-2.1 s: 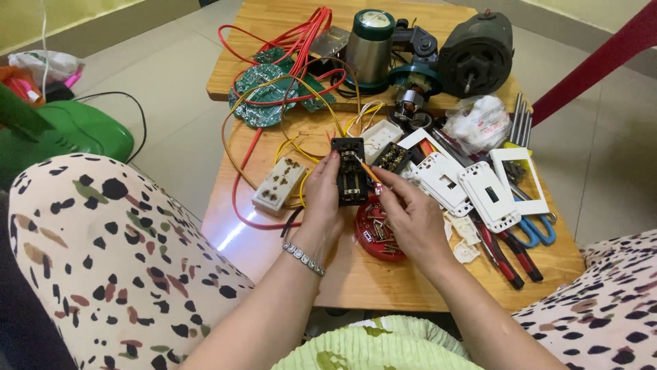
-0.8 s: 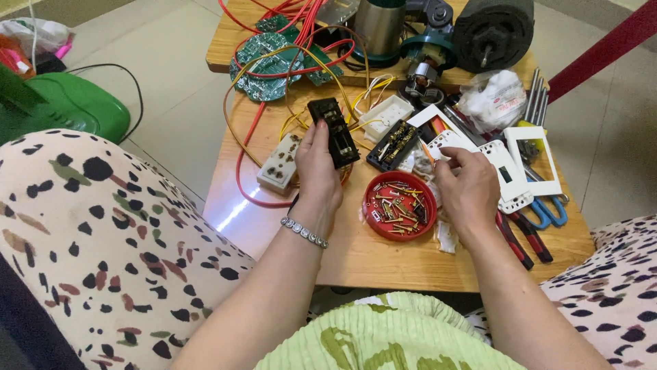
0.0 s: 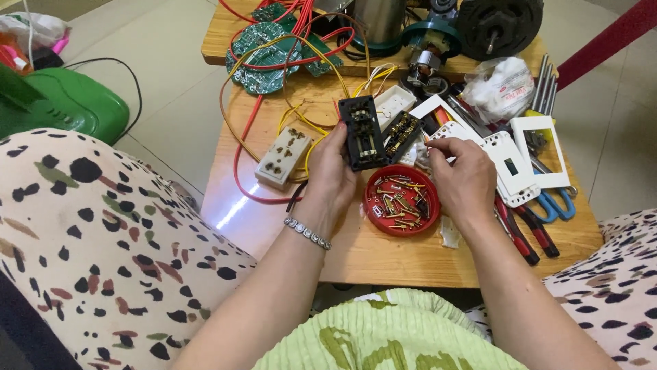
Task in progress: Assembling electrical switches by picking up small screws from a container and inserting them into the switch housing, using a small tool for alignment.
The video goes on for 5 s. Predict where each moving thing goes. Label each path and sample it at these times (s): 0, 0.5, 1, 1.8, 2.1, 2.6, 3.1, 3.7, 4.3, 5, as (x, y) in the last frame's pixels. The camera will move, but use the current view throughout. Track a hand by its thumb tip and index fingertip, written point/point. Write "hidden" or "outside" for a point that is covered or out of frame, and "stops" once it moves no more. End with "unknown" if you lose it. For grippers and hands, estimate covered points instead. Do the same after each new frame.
black switch housing with brass terminals: (362, 132) (357, 133) (364, 134) (368, 131) (363, 139) (358, 144) (352, 136) (354, 130) (347, 128) (356, 135)
small orange screwdriver: (428, 141) (427, 142) (426, 147) (436, 149) (441, 156) (434, 164) (427, 155) (410, 150) (396, 149) (400, 149)
left hand: (338, 124)/(345, 120) (338, 121)/(342, 118) (347, 121)/(351, 120) (383, 141)/(362, 127) (384, 153)/(360, 129) (365, 138)/(350, 136) (349, 127)/(346, 129) (354, 124)/(349, 126) (343, 124)/(341, 122) (340, 124)/(339, 125)
right hand: (435, 154)/(428, 147) (437, 154)/(429, 146) (433, 153)/(425, 145) (438, 168)/(442, 159) (442, 175)/(454, 160) (440, 183)/(447, 176) (433, 167)/(428, 156) (414, 159)/(411, 153) (411, 157)/(403, 147) (416, 156)/(409, 150)

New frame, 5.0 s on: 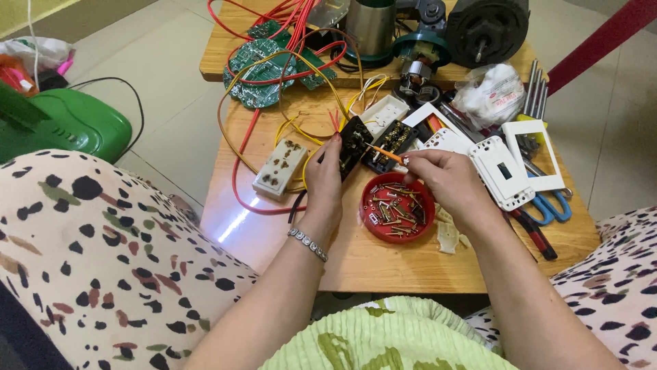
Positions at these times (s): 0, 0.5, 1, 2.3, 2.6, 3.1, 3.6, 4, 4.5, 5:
left hand: (336, 136)/(336, 137) (335, 138)/(337, 141) (334, 136)/(334, 139) (335, 134)/(339, 136) (338, 132)/(341, 136) (344, 138)/(343, 134) (346, 143)/(348, 136) stops

